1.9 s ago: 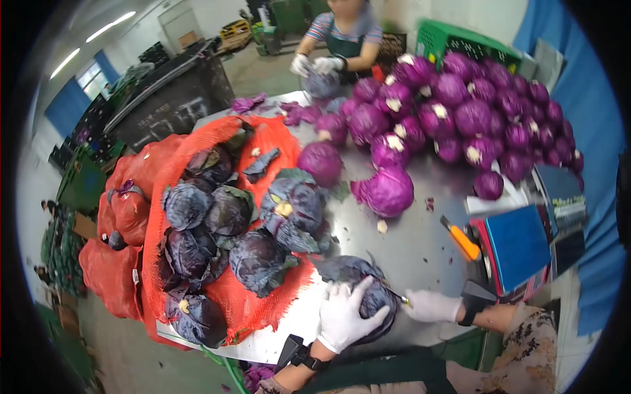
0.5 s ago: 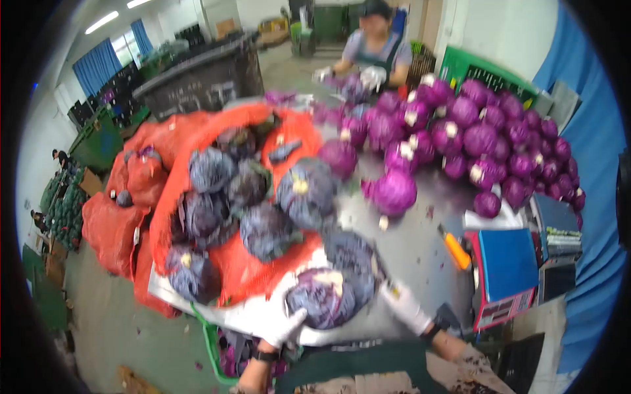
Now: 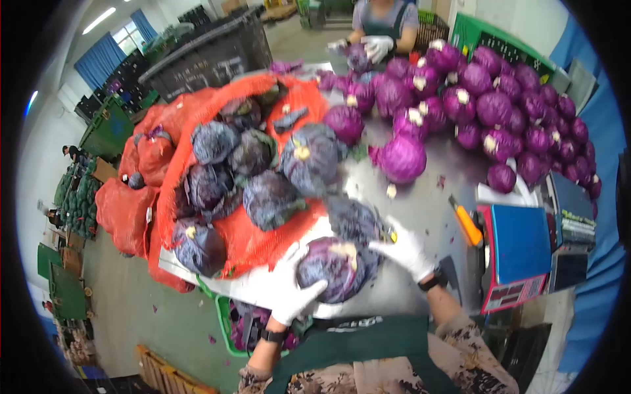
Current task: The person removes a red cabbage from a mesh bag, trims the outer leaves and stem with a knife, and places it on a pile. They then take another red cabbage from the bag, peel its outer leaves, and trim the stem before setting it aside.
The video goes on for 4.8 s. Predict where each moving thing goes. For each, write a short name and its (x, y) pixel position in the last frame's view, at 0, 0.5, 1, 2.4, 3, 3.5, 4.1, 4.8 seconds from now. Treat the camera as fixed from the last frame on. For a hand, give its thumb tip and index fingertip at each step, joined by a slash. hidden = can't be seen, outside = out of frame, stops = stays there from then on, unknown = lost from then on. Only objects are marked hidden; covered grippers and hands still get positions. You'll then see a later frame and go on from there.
red cabbage head: (332, 270) (330, 270) (336, 266) (369, 279) (330, 259) (331, 269) (337, 266) (338, 260)
curved knife with yellow handle: (387, 228) (397, 210) (460, 187) (405, 254) (358, 230) (358, 251) (354, 272) (345, 249)
blue-green outer leaves with stem end: (355, 225) (360, 206) (405, 169) hidden hidden hidden hidden hidden
left hand: (323, 284)/(303, 252) (318, 283)/(298, 253) (318, 283)/(299, 251) (354, 285)/(338, 259) (323, 272)/(300, 237) (334, 293)/(306, 251) (345, 289)/(310, 242) (347, 270)/(317, 235)
right hand: (373, 246)/(392, 218) (388, 228)/(393, 226) (427, 194)/(428, 184) (401, 255)/(391, 260) (360, 245)/(356, 238) (364, 265)/(364, 255) (364, 280)/(363, 246) (355, 263)/(358, 234)

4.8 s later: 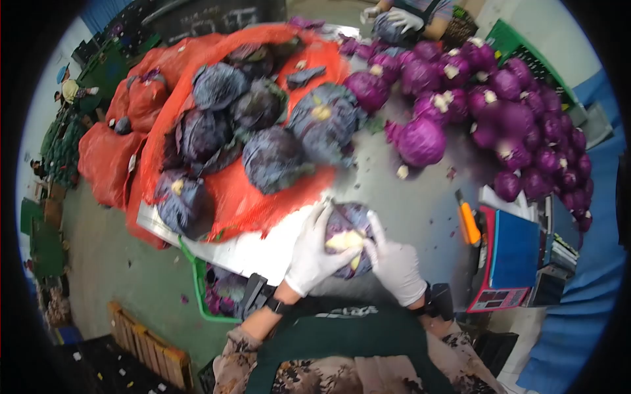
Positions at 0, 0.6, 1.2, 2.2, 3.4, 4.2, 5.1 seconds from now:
red cabbage head: (348, 239) (360, 235) (344, 259) (349, 270) (336, 274) (302, 270) (317, 258)
curved knife with yellow handle: (357, 229) (380, 201) hidden (382, 192) (377, 201) hidden (359, 218)
purple and grey-blue cabbage leaf: hidden hidden (367, 240) (361, 213) (358, 225) (374, 211) (356, 220)
left hand: (355, 252)/(328, 208) (361, 237)/(336, 203) (349, 270)/(322, 237) (349, 298)/(341, 256) (330, 303)/(319, 262) (285, 266)/(276, 245) (316, 277)/(293, 236)
right hand: (365, 245)/(373, 213) (386, 204)/(382, 190) (387, 223)/(377, 214) (379, 205)/(385, 203) (380, 214)/(384, 213) (408, 208)/(408, 210) (351, 228)/(355, 224)

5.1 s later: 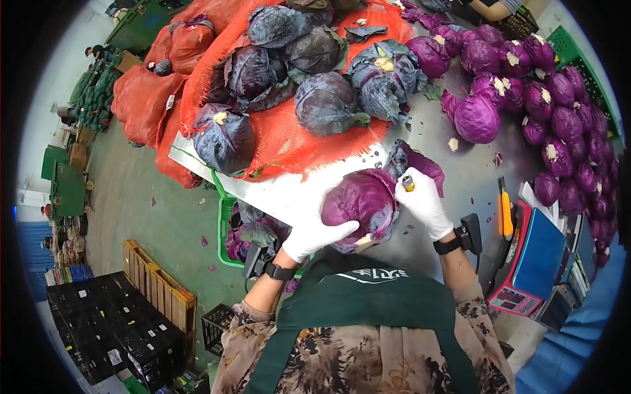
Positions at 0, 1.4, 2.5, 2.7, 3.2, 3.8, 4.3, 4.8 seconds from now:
red cabbage head: (360, 209) (322, 196) (326, 199) (330, 196) (323, 212) (312, 203) (330, 200) (334, 197)
curved knife with yellow handle: (407, 177) (367, 193) (341, 197) (353, 163) (351, 172) (348, 182) (355, 201) (349, 200)
large purple cabbage leaf: hidden hidden hidden (346, 174) (364, 171) (361, 144) stops
left hand: (354, 229)/(339, 182) (296, 196)/(278, 172) (333, 223)/(301, 173) (338, 222)/(301, 175) (322, 217)/(295, 180) (275, 210)/(292, 201) (341, 220)/(299, 176) (344, 221)/(303, 171)
right hand: (398, 187)/(402, 183) (374, 203)/(372, 177) (353, 203)/(349, 171) (362, 177)/(362, 156) (386, 163)/(381, 155) (361, 201)/(355, 176) (370, 211)/(366, 176) (361, 212)/(355, 174)

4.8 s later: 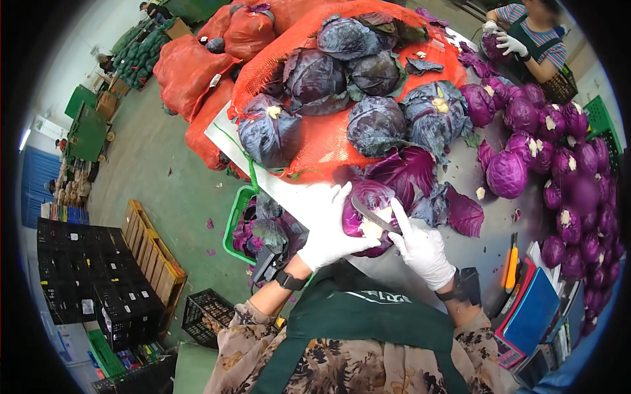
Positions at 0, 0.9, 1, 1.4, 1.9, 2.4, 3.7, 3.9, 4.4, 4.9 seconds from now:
red cabbage head: (370, 218) (370, 219) (371, 219) (372, 217) (379, 226) (372, 232) (369, 243) (367, 238) (355, 230) (359, 229)
curved knife with yellow handle: (383, 224) (380, 226) (381, 223) (387, 213) (420, 193) (399, 199) (436, 184) (417, 213) (441, 205) (409, 220)
torn purple cabbage leaf: hidden hidden hidden hidden hidden hidden hidden (408, 235) (421, 207) (434, 215)
left hand: (374, 242)/(347, 186) (371, 247)/(349, 184) (373, 247)/(351, 184) (376, 245)/(350, 183) (377, 260)/(361, 197) (377, 234)/(369, 188) (366, 260)/(361, 211) (366, 252)/(358, 200) (345, 233)/(336, 192) (353, 231)/(339, 192)
right hand: (390, 238)/(396, 202) (388, 237)/(396, 199) (390, 237)/(397, 200) (397, 224)/(399, 194) (406, 214)/(419, 179) (397, 211)/(406, 203) (440, 191)/(435, 181) (404, 223)/(410, 204) (432, 209)/(445, 198) (406, 229)/(406, 215)

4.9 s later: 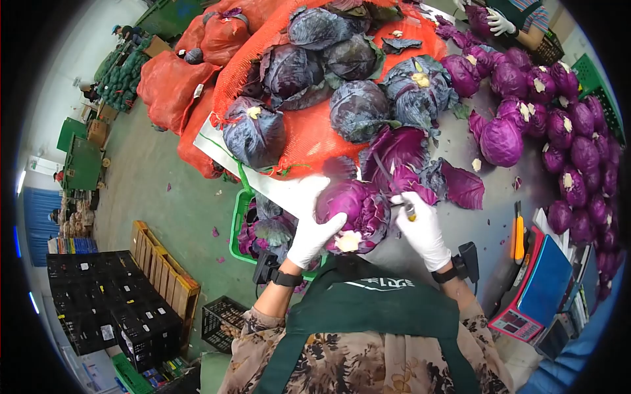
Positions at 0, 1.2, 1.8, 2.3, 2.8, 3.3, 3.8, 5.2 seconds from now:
red cabbage head: (352, 217) (346, 204) (362, 207) (363, 205) (382, 211) (382, 209) stops
curved knife with yellow handle: (403, 201) (429, 189) (415, 211) (404, 187) (403, 219) (393, 216) (395, 200) (404, 175)
left hand: (346, 219)/(327, 182) (317, 196)/(316, 180) (345, 200)/(330, 167) (325, 199)/(331, 188) (385, 245)/(356, 180) (388, 245)/(359, 180) (391, 245)/(364, 179) (395, 232)/(362, 177)
right hand: (401, 211)/(400, 196) (427, 204)/(427, 197) (404, 224)/(422, 191) (385, 214)/(400, 175) (410, 230)/(421, 192) (402, 229)/(408, 190) (405, 209)/(405, 177) (415, 191)/(414, 171)

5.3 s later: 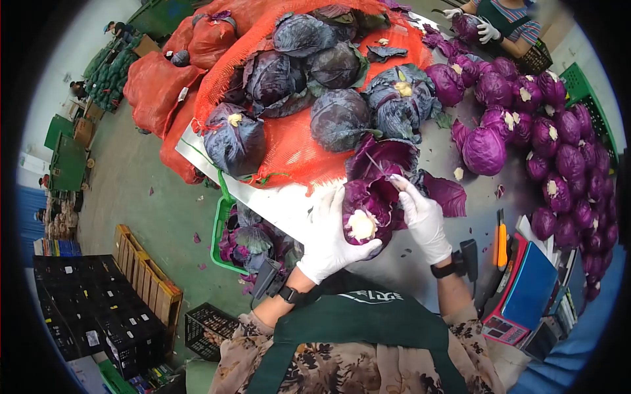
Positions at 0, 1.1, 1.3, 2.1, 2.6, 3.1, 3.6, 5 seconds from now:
red cabbage head: (366, 219) (335, 224) (337, 225) (343, 215) (345, 211) (344, 208) (342, 215) (326, 242)
curved knife with yellow handle: (388, 178) (369, 224) (361, 231) (365, 230) (362, 218) (358, 203) (383, 160) hidden
curled purple cabbage leaf: (387, 196) (375, 177) stops
small purple cabbage leaf: hidden hidden hidden hidden hidden hidden (380, 203) (413, 163)
left hand: (374, 244)/(341, 188) (329, 226)/(302, 196) (332, 245)/(308, 192) (346, 238)/(316, 185) (351, 233)/(316, 182) (352, 230)/(315, 178) (346, 239)/(309, 189) (327, 269)/(301, 216)
right hand: (400, 193)/(397, 177) (373, 232)/(380, 193) (370, 238)/(374, 204) (373, 243)/(382, 208) (362, 228)/(376, 193) (363, 211)/(369, 182) (388, 185)/(380, 179) (428, 166)/(427, 167)

